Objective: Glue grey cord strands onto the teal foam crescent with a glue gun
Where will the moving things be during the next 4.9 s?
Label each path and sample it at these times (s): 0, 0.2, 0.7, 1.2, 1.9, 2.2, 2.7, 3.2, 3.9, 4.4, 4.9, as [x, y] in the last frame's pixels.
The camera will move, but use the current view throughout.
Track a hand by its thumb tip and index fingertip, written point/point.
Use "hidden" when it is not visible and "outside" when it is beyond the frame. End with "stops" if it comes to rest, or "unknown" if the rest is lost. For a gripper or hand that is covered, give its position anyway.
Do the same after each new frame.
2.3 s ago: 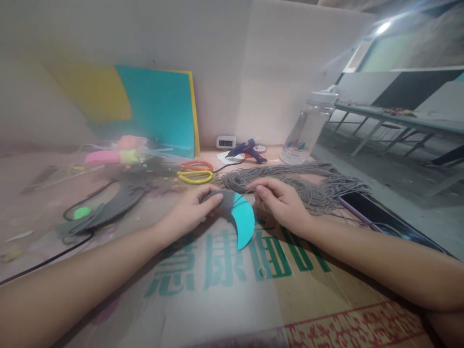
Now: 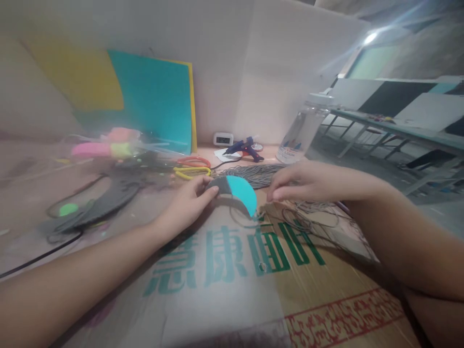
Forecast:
teal foam crescent partly wrapped in grey cord: [235, 188] [236, 190] [237, 193] [234, 191] [230, 191] [229, 193] [229, 193] [229, 193] [229, 194] stops
dark blue glue gun: [243, 148] [243, 148] [241, 147] [269, 145] [270, 199] [266, 202] [266, 202] [266, 204] [266, 204] stops

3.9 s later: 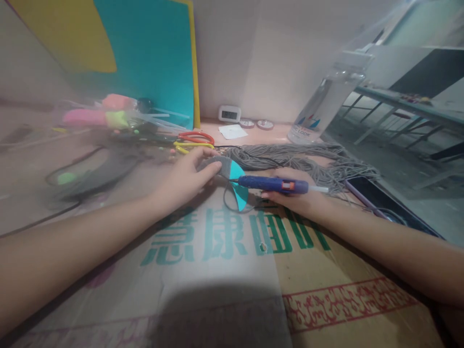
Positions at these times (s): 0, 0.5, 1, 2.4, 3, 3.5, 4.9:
teal foam crescent partly wrapped in grey cord: [233, 172] [233, 172] [233, 176] [234, 179] [234, 180] [235, 181] [243, 165]
dark blue glue gun: [273, 185] [274, 183] [275, 181] [275, 179] [276, 179] [279, 174] [252, 123]
right hand: [259, 195]/[268, 193] [261, 194]/[265, 187] [260, 192]/[267, 188] [263, 188]/[267, 184] [263, 186]/[273, 185] [265, 182]/[279, 184] [256, 126]/[263, 125]

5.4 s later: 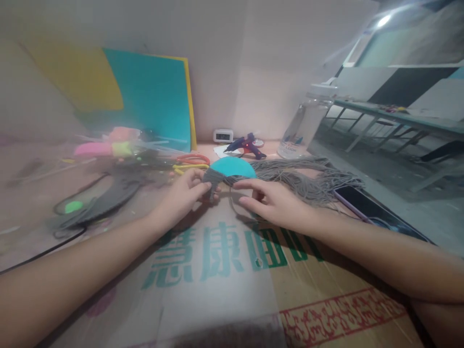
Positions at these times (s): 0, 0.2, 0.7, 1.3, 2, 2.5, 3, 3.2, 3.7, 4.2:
teal foam crescent partly wrapped in grey cord: [228, 167] [234, 171] [233, 190] [235, 206] [233, 207] [234, 212] [234, 202] [234, 200] [235, 201] [229, 205]
grey cord strand: [234, 209] [235, 208] [239, 209] [237, 198] [238, 195] [238, 196] [241, 194] [242, 193] [242, 192] [238, 199]
left hand: [215, 185]/[208, 182] [218, 187]/[210, 184] [219, 186]/[211, 186] [223, 192]/[222, 190] [224, 192]/[224, 191] [227, 196]/[228, 195] [229, 196]/[226, 191] [231, 209]/[223, 211] [230, 205]/[224, 204] [226, 194]/[215, 208]
right hand: [242, 200]/[236, 190] [234, 201]/[228, 186] [242, 208]/[245, 215] [241, 195]/[241, 196] [244, 190]/[243, 192] [240, 193]/[238, 196] [240, 190]/[244, 195] [241, 188]/[246, 195] [240, 187]/[246, 196] [241, 188]/[241, 197]

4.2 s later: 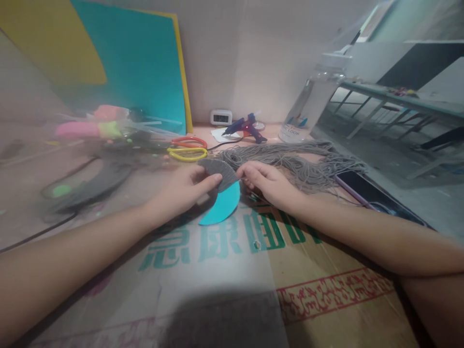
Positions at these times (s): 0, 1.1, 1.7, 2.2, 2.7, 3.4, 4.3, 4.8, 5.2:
teal foam crescent partly wrapped in grey cord: [228, 189] [229, 183] [237, 190] [237, 191] [239, 192] [238, 198] [232, 181] stops
left hand: [224, 177]/[213, 191] [222, 174]/[216, 180] [227, 187]/[218, 194] [229, 189]/[220, 196] [230, 189]/[220, 197] [229, 192]/[226, 197] [226, 182]/[221, 181] [226, 184]/[216, 190] [225, 179]/[217, 189]
right hand: [240, 170]/[240, 181] [238, 177]/[240, 184] [238, 179]/[240, 186] [233, 191]/[234, 195] [234, 181]/[238, 190] [235, 183]/[232, 184] [237, 177]/[239, 185] [234, 183]/[233, 189] [235, 182]/[233, 188]

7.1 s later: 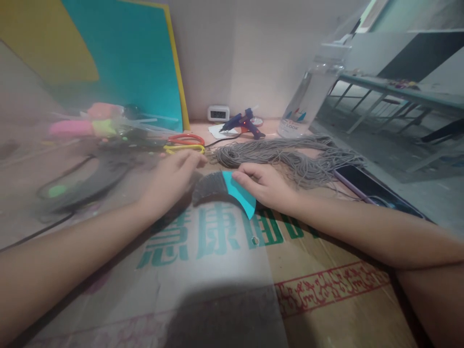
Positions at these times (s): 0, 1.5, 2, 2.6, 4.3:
teal foam crescent partly wrapped in grey cord: [228, 184] [241, 163] [231, 181] [231, 163] [237, 171]
grey cord strand: hidden hidden hidden [248, 184] [247, 196]
left hand: [201, 155]/[205, 167] [209, 158]/[219, 173] [223, 178]/[227, 180] [220, 175]/[220, 169] [219, 177]/[219, 172]
right hand: [233, 175]/[245, 188] [251, 156]/[247, 160] [245, 187]/[240, 185] [251, 165]/[241, 162] [250, 133]/[250, 127]

